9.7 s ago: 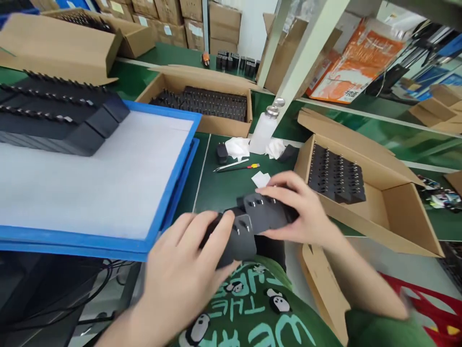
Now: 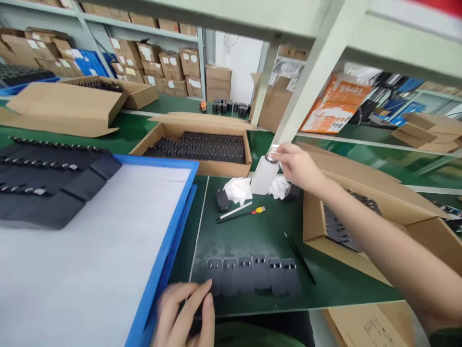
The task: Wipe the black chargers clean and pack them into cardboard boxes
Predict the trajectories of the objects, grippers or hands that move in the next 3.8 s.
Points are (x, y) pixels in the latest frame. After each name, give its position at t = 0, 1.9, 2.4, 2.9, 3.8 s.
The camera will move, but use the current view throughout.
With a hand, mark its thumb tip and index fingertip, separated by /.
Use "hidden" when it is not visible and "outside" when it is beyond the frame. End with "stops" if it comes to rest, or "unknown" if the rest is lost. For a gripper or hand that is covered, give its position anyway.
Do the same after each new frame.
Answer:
white wiping cloth: (274, 151) hidden (273, 147) (292, 143) hidden
white plastic bottle with metal pump cap: (265, 173) (265, 173) (263, 169) (282, 155) (285, 151)
left hand: (204, 290)/(210, 282) (196, 281)/(198, 259) (196, 276)/(199, 261) (196, 280)/(200, 267) (197, 285)/(200, 273)

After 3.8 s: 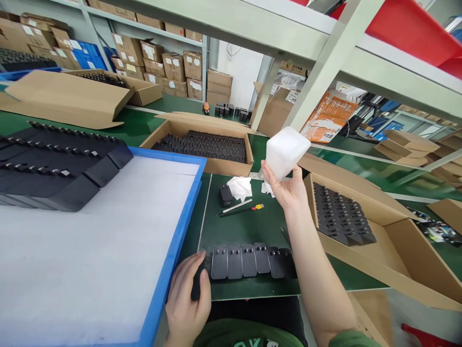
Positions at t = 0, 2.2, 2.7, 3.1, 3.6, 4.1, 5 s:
white wiping cloth: hidden hidden hidden hidden (261, 261) (290, 280) (308, 315)
white plastic bottle with metal pump cap: (285, 154) (269, 175) stops
left hand: (203, 271)/(207, 259) (282, 279)/(290, 268) (281, 272)/(291, 268) (269, 296)/(260, 237) (226, 277)/(210, 229) (233, 278)/(209, 226) (252, 279)/(253, 237)

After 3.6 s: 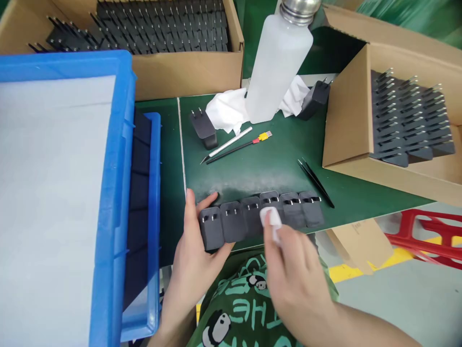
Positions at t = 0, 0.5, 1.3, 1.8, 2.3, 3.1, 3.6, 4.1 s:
white wiping cloth: (271, 220) (324, 260) (343, 281) (400, 257) (205, 319) outside (389, 210) (348, 190)
bunch of three black chargers: (231, 222) (231, 222) (241, 214) (235, 217) (228, 220) (216, 226) (202, 230) (228, 263)
left hand: (227, 233)/(186, 190) (235, 237)/(180, 188) (260, 234)/(255, 190) (253, 228)/(231, 204) unknown
right hand: (280, 245)/(266, 223) (322, 271)/(299, 248) (352, 287)/(332, 281) (386, 260)/(413, 258) (284, 308)/(237, 289) unknown

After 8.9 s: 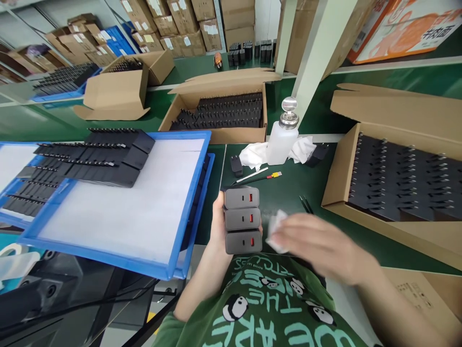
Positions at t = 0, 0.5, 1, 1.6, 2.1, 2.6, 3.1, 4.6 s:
white wiping cloth: (276, 231) (244, 205) (306, 194) stops
bunch of three black chargers: (243, 220) (263, 210) (288, 197) outside outside outside outside outside
right hand: (291, 239)/(268, 236) (278, 225)/(247, 220) (278, 244)/(277, 194) outside outside outside outside outside

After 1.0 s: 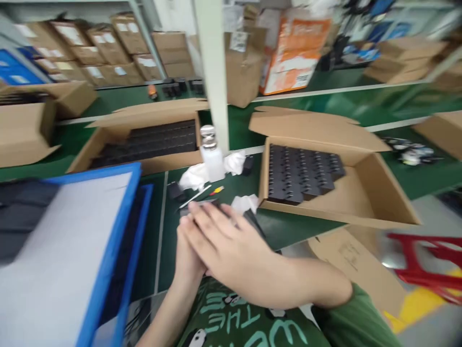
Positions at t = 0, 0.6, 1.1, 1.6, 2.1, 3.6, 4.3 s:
bunch of three black chargers: (206, 214) (366, 189) (350, 189) (352, 188) (348, 190) (350, 188) (351, 189)
right hand: (202, 262)/(192, 215) (366, 201)/(363, 171) (358, 207)/(351, 179) (359, 200)/(355, 186) (350, 181)/(350, 190) (352, 182)/(358, 184) (356, 182)/(358, 176)

